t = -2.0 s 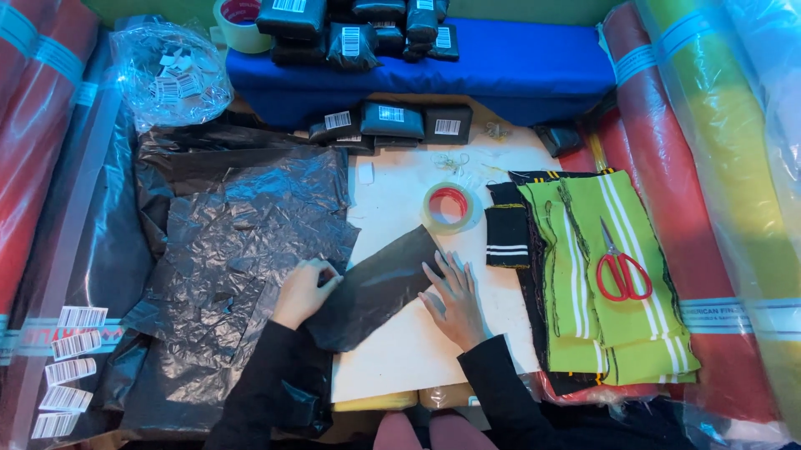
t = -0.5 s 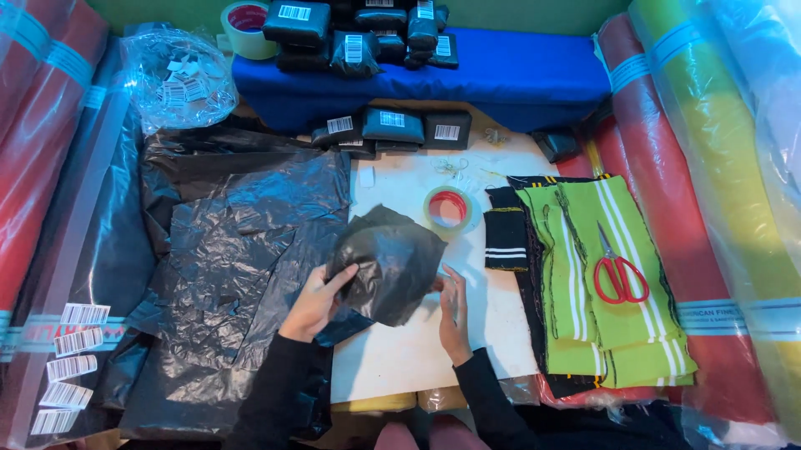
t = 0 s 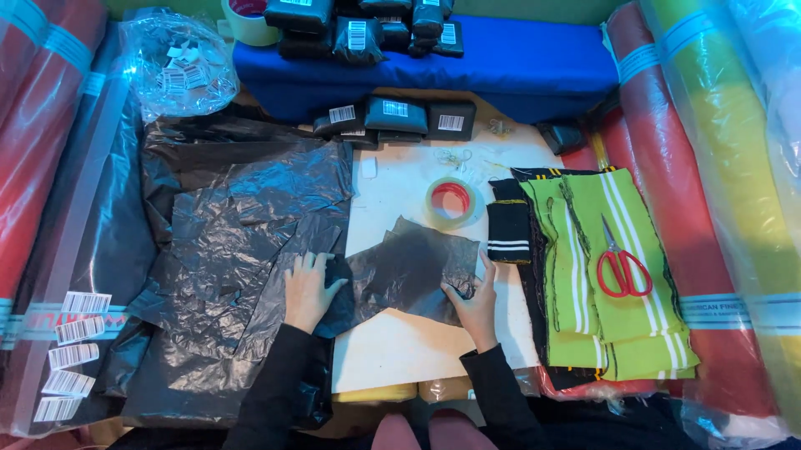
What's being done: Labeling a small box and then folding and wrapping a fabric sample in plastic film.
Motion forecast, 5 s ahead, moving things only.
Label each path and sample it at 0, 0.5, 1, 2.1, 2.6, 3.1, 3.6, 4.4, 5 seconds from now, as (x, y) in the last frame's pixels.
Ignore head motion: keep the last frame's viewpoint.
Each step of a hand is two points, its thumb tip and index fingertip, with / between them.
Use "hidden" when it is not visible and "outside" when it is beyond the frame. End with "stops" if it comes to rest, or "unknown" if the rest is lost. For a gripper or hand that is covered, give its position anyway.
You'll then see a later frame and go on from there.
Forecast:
small black plastic sheet: (413, 271) (397, 261) (397, 261) (419, 260) (406, 253) hidden hidden hidden hidden
small black plastic sheet: hidden (318, 253) (282, 222) (340, 186) stops
small black plastic sheet: hidden hidden hidden (277, 259) (365, 290) (390, 268) (402, 269) hidden hidden
small black plastic sheet: hidden hidden hidden hidden hidden (245, 261) (335, 280) (403, 265) (423, 255)
small black plastic sheet: hidden hidden hidden hidden hidden hidden hidden (262, 261) (360, 278)
left hand: (342, 280)/(327, 259) (280, 265)/(271, 263) (306, 259)/(284, 235) (312, 266)/(312, 256) (352, 284)/(347, 283) (263, 248)/(254, 245) (341, 270)/(343, 234) (293, 256)/(259, 235) (387, 294)/(401, 271)
right hand: (445, 279)/(483, 243) (456, 282)/(456, 273) (420, 291)/(423, 272) (448, 284)/(443, 285) (411, 300)/(410, 288) (405, 308)/(408, 294) (420, 304)/(419, 278) (424, 280)/(455, 250) (480, 270)/(457, 265)

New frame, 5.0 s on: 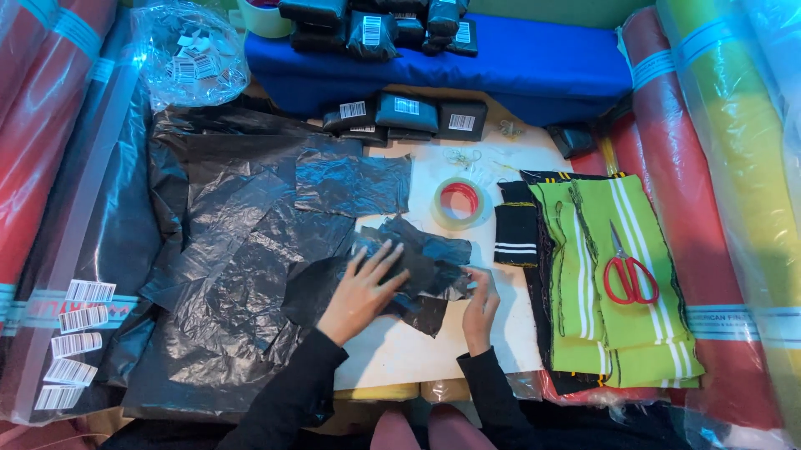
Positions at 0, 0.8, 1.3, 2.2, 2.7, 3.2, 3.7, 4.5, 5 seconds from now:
long black plastic sheet: hidden (242, 258) (304, 196) (524, 309) (534, 305) stops
small black plastic sheet: (369, 278) (401, 267) (401, 267) (401, 267) (405, 269) (407, 270) (412, 280) (386, 287) (354, 256)
left hand: (394, 294)/(409, 272) (270, 251)/(231, 237) (330, 246)/(324, 243) (366, 256)/(348, 246) (363, 262)/(358, 262) (370, 263)/(367, 259) (384, 270)/(371, 257) (311, 282)/(302, 280) (321, 261)/(314, 235)
right hand: (488, 274)/(465, 267) (447, 282)/(460, 269) (457, 277)/(471, 264) (552, 281)/(621, 275) (420, 305)/(419, 282) (419, 297)/(418, 274) (429, 283)/(436, 273) (408, 264)/(411, 259) (374, 256)/(376, 246)

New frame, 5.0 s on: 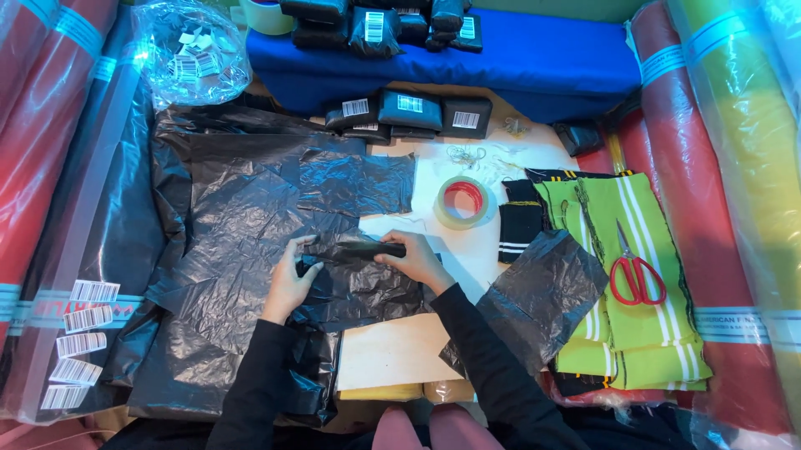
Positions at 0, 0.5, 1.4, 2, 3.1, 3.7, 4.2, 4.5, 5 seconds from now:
black fabric with white stripes: (519, 230) (519, 230) (519, 230) (519, 230) (519, 230) (522, 231) (542, 224) (484, 256) (432, 287)
long black plastic sheet: (536, 304) (536, 304) (536, 304) (536, 304) (501, 317) (434, 291) stops
small black plastic sheet: (357, 184) (357, 188) (357, 278) (235, 256) stops
left hand: (321, 261)/(314, 234) (308, 265)/(307, 236) (329, 260)/(316, 251) (203, 290)/(145, 292) (362, 288)/(349, 278) (362, 280)/(357, 273) (411, 312)/(415, 284) (402, 307)/(420, 284) (401, 308)/(412, 244)
right hand: (374, 255)/(376, 244) (373, 218)/(364, 212) (374, 313)/(376, 308) (429, 288)/(425, 283) (451, 299)/(468, 268) (524, 236)/(537, 226) (539, 230)/(560, 227) (481, 260)/(490, 238) (436, 291)/(438, 266)

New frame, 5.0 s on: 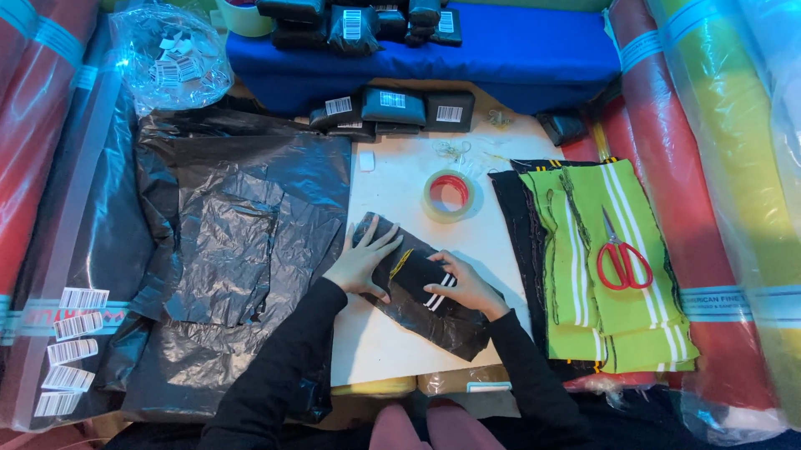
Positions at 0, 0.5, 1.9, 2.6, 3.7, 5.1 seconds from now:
black fabric with white stripes: (422, 280) (419, 282) (423, 269) (414, 270) (408, 274) (445, 273)
long black plastic sheet: (425, 288) (423, 287) (420, 283) (403, 281) (400, 283) (304, 191)
left hand: (393, 302)/(402, 238) (404, 302)/(418, 255) (401, 282)/(397, 251) (391, 265)/(391, 240) (384, 273)/(379, 262) (337, 223)/(302, 201)
right hand: (426, 284)/(428, 259) (417, 290)/(425, 263) (418, 286)/(427, 261) (405, 284)/(410, 255) (404, 287)/(425, 255) (448, 273)/(452, 266)

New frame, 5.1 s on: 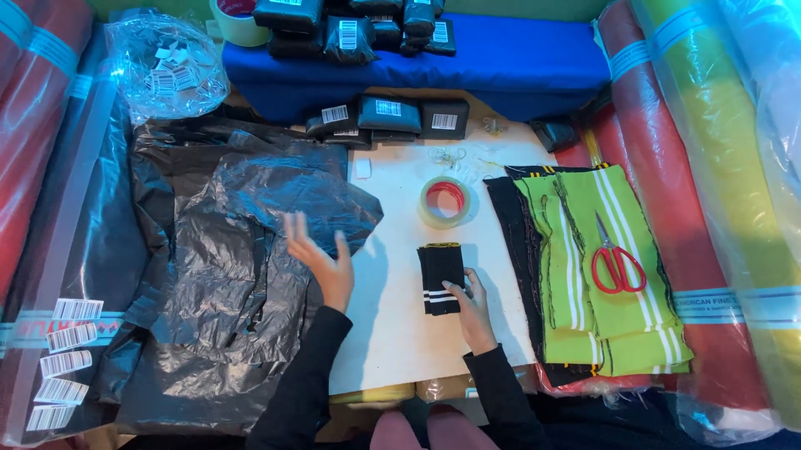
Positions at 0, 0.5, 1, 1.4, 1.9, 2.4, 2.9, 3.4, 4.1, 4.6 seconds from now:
black fabric with white stripes: (442, 279) (436, 281) (430, 289) (410, 284) (408, 284) (410, 289) (409, 285) (404, 276) (405, 274) (411, 288)
left hand: (334, 231)/(298, 210) (426, 289)/(428, 281) (437, 287)/(437, 270) (401, 259)/(400, 244) (409, 306)/(405, 303) (409, 324)/(408, 309) (408, 330)/(407, 321) (397, 295)/(395, 284) (409, 304)/(398, 281) (417, 338)/(413, 308)
right hand: (444, 279)/(449, 272) (436, 284)/(441, 274) (435, 278)/(435, 271) (427, 305)/(456, 274) (428, 307)/(422, 276) (433, 305)/(436, 298) (430, 323)/(433, 312) (420, 286)/(418, 279) (422, 282)/(427, 269) (431, 327)/(435, 301)

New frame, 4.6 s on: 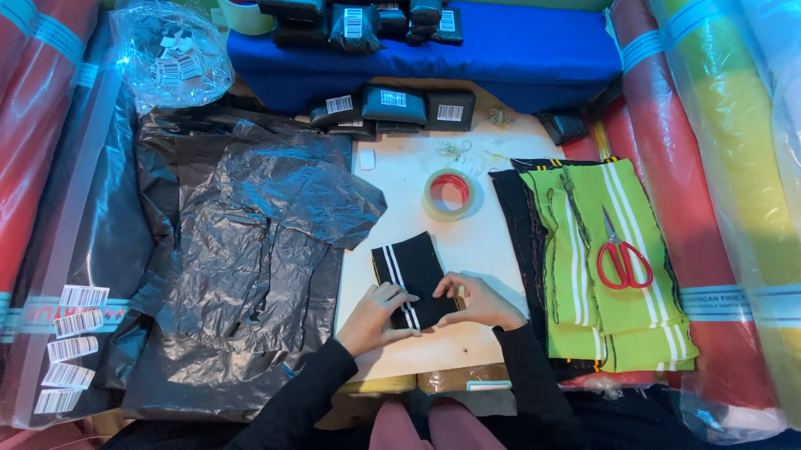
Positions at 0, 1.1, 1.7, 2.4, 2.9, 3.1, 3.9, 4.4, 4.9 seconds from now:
black fabric with white stripes: (414, 283) (411, 271) (408, 268) (408, 263) (403, 258) (408, 254) (403, 265) (407, 285) (410, 294)
left hand: (419, 332)/(416, 302) (393, 275)/(390, 268) (385, 251)/(380, 246) (408, 299)/(402, 287) (401, 278)/(401, 259) (396, 253)/(394, 250) (398, 251)/(390, 256) (407, 280)/(400, 279) (401, 279)/(398, 281)
right hand: (434, 322)/(438, 296) (434, 261)/(433, 259) (424, 239)/(432, 235) (411, 298)/(414, 279) (421, 269)/(423, 262) (417, 249)/(420, 249) (403, 247)/(410, 253) (404, 265)/(412, 273) (403, 276)/(404, 286)

